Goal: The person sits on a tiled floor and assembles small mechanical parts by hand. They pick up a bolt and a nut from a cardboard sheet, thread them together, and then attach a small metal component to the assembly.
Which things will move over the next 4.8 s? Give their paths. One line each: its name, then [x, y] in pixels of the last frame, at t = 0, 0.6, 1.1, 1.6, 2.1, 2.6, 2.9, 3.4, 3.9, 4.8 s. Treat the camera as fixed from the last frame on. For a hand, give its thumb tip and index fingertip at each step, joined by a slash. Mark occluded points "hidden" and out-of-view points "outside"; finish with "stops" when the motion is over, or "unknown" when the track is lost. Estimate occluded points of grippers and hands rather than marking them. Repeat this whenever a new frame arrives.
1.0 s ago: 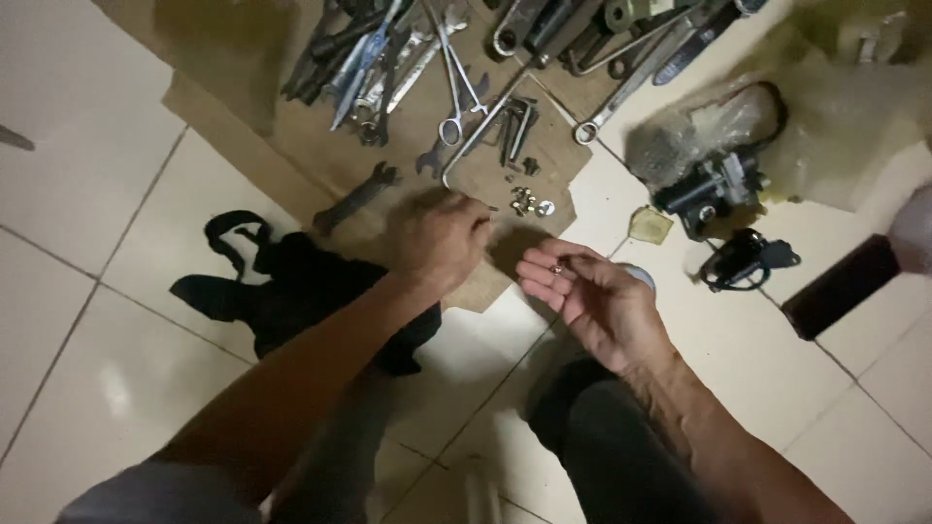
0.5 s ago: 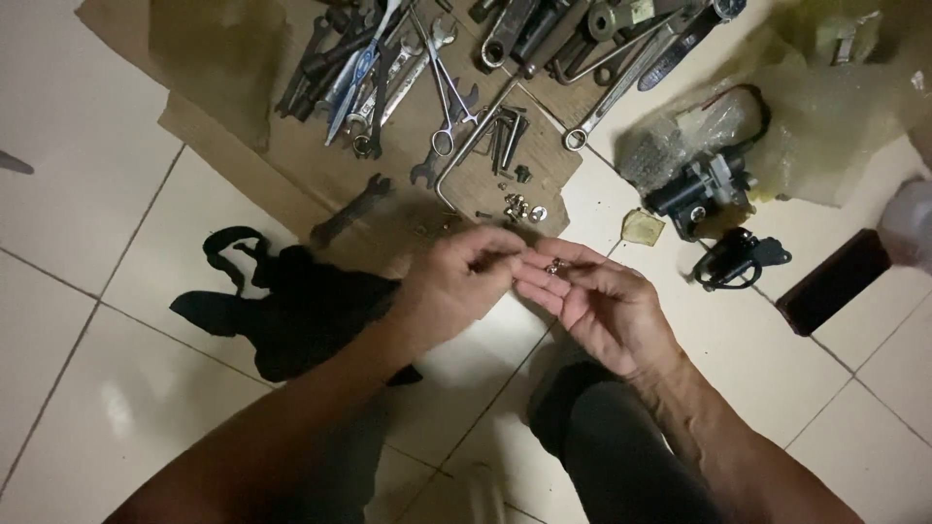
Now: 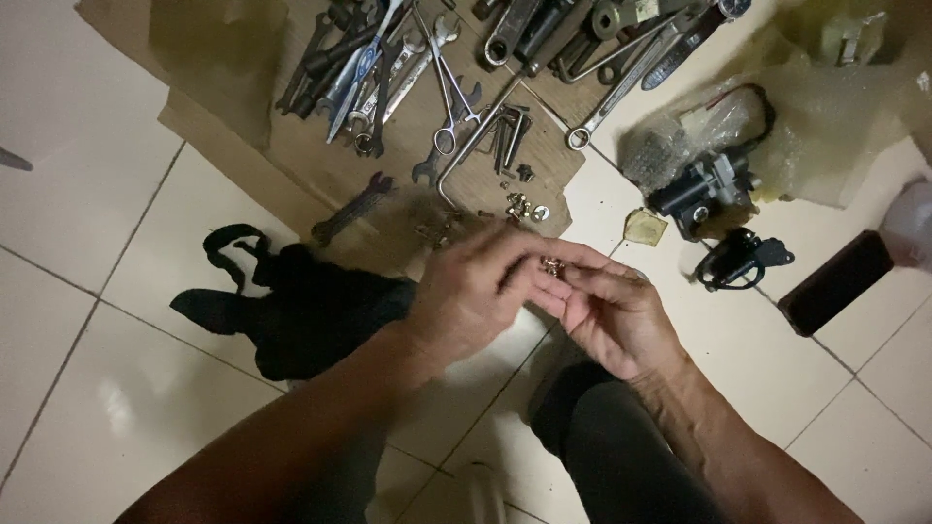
small silver bolt and nuts: [552, 266] [548, 312] hidden hidden hidden hidden hidden hidden hidden hidden
left hand: [538, 255]/[550, 241] [458, 262]/[454, 252] [467, 255]/[455, 257] [454, 254]/[444, 262] [467, 272]/[459, 280] [387, 223]/[389, 215] [411, 229]/[407, 206] [411, 240]/[410, 230] [442, 233]/[445, 213] [476, 222]/[478, 206]
right hand: [571, 278]/[536, 244] [547, 283]/[537, 306] [534, 288]/[530, 296] [540, 291]/[532, 295] [535, 297]/[527, 296] [518, 273]/[508, 283] [521, 279]/[514, 288] [530, 285]/[520, 284] [535, 284]/[525, 286] [548, 284]/[540, 285]

